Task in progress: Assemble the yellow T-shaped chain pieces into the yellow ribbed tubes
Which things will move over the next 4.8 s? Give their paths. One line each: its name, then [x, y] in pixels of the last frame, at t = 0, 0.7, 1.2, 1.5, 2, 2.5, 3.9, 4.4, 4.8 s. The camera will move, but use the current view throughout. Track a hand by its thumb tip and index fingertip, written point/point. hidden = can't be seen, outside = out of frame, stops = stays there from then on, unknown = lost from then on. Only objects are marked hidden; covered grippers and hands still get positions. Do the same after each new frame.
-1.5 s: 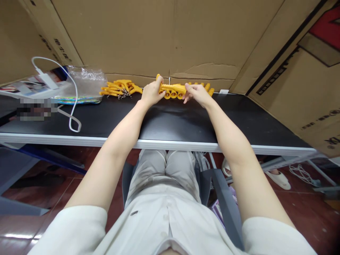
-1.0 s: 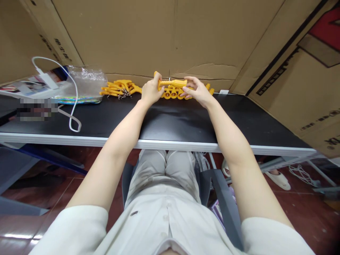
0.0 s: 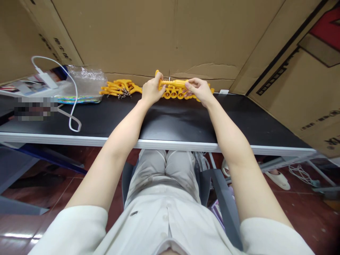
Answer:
right hand: [183, 81]/[184, 84] [182, 78]/[183, 84] [178, 82]/[183, 82] [181, 81]/[183, 83] [179, 79]/[182, 84] [187, 68]/[182, 87] [185, 67]/[188, 87] [183, 77]/[184, 84] [181, 79]/[183, 82]

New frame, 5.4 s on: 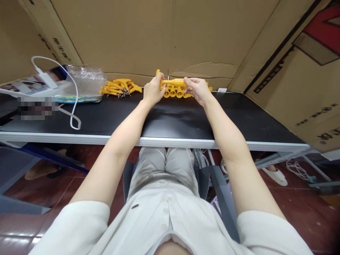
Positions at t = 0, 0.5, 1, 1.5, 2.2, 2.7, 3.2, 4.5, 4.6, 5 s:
yellow T-shaped chain piece: [161, 80] [163, 81] [173, 81] [166, 77] [168, 78] [165, 84] stops
yellow ribbed tube: [179, 82] [180, 81] [186, 82] [178, 76] [170, 86] [162, 93] stops
yellow ribbed tube: hidden hidden hidden hidden [186, 88] [186, 88] hidden [187, 99] stops
left hand: [162, 88]/[165, 80] [168, 87]/[166, 68] [163, 86]/[164, 86] [161, 86]/[162, 87] [157, 85]/[159, 86] [158, 97]/[160, 94] [157, 100]/[161, 94] [141, 92]/[136, 84] [140, 94]/[133, 86] [138, 92]/[130, 86]
right hand: [179, 74]/[182, 83] [183, 71]/[185, 79] [183, 75]/[191, 79] [171, 74]/[176, 72] [169, 88]/[164, 85] [168, 97]/[164, 89] [183, 87]/[181, 78] [186, 96]/[186, 92] stops

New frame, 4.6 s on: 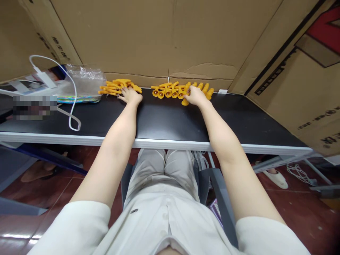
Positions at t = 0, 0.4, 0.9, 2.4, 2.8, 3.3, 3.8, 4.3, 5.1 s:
yellow T-shaped chain piece: [125, 83] [125, 83] [127, 83] [146, 93] [149, 94] [154, 92] [159, 93] [160, 91] [159, 89]
yellow ribbed tube: [186, 100] [185, 100] [185, 100] [184, 100] [184, 101] [182, 94] [183, 94] [179, 92] [177, 90]
left hand: [140, 94]/[132, 86] [137, 93]/[130, 86] [128, 92]/[128, 85] [154, 83]/[151, 95] [152, 95]/[150, 95] [151, 95]/[155, 92] [159, 96]/[162, 95] [162, 94]/[163, 89] [159, 94]/[160, 88]
right hand: [185, 97]/[185, 93] [184, 97]/[184, 94] [184, 97]/[184, 93] [183, 97]/[184, 94] [182, 101]/[183, 95] [180, 98]/[180, 94] [182, 97]/[181, 92] [174, 97]/[174, 91] [176, 81]/[181, 90]

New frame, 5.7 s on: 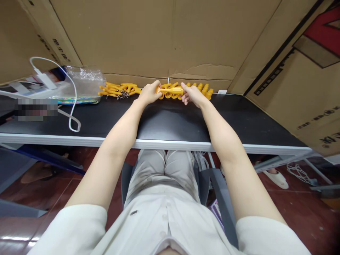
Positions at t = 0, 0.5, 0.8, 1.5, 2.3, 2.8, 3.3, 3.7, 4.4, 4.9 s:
right hand: [177, 79]/[177, 95] [174, 88]/[178, 90] [182, 74]/[177, 92] [176, 83]/[179, 92] [174, 83]/[178, 92] [181, 75]/[177, 94] [175, 85]/[177, 88] [175, 82]/[176, 89] [177, 77]/[177, 88] [179, 74]/[178, 86]

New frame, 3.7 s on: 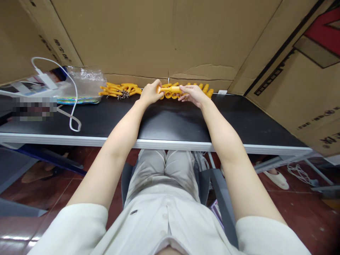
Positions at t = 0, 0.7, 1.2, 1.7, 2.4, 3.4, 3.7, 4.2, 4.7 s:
yellow T-shaped chain piece: [160, 89] [160, 89] [160, 89] [182, 79] [181, 86] stops
yellow ribbed tube: [176, 89] [177, 89] [178, 88] [194, 83] [185, 91] stops
yellow T-shaped chain piece: hidden hidden hidden hidden [128, 87] [126, 86] [129, 87] [129, 86] [125, 63]
left hand: [161, 93]/[161, 88] [161, 94]/[162, 87] [163, 94]/[165, 84] [160, 94]/[163, 81] [160, 94]/[164, 85] [143, 92]/[141, 85] [139, 97]/[131, 92] [137, 94]/[136, 90] [140, 86]/[135, 72]
right hand: [175, 82]/[177, 89] [177, 77]/[177, 88] [179, 74]/[179, 86] [183, 84]/[188, 79] [182, 94]/[184, 83] unknown

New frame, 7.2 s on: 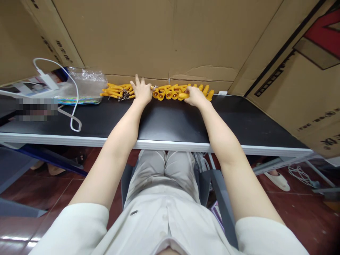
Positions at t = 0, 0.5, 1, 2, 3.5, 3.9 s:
yellow T-shaped chain piece: [143, 91] [150, 92] [156, 92] [160, 92] [160, 89] [160, 89]
yellow ribbed tube: [185, 96] [178, 94] [178, 94] [178, 92] stops
left hand: [152, 90]/[153, 88] [153, 92]/[156, 93] [158, 93]/[161, 92] [160, 96]/[162, 90] [160, 92]/[162, 84] [160, 92]/[162, 84]
right hand: [187, 100]/[184, 94] [177, 98]/[175, 94] [173, 98]/[173, 93] [175, 98]/[176, 88] [180, 79]/[179, 93] [177, 83]/[182, 91]

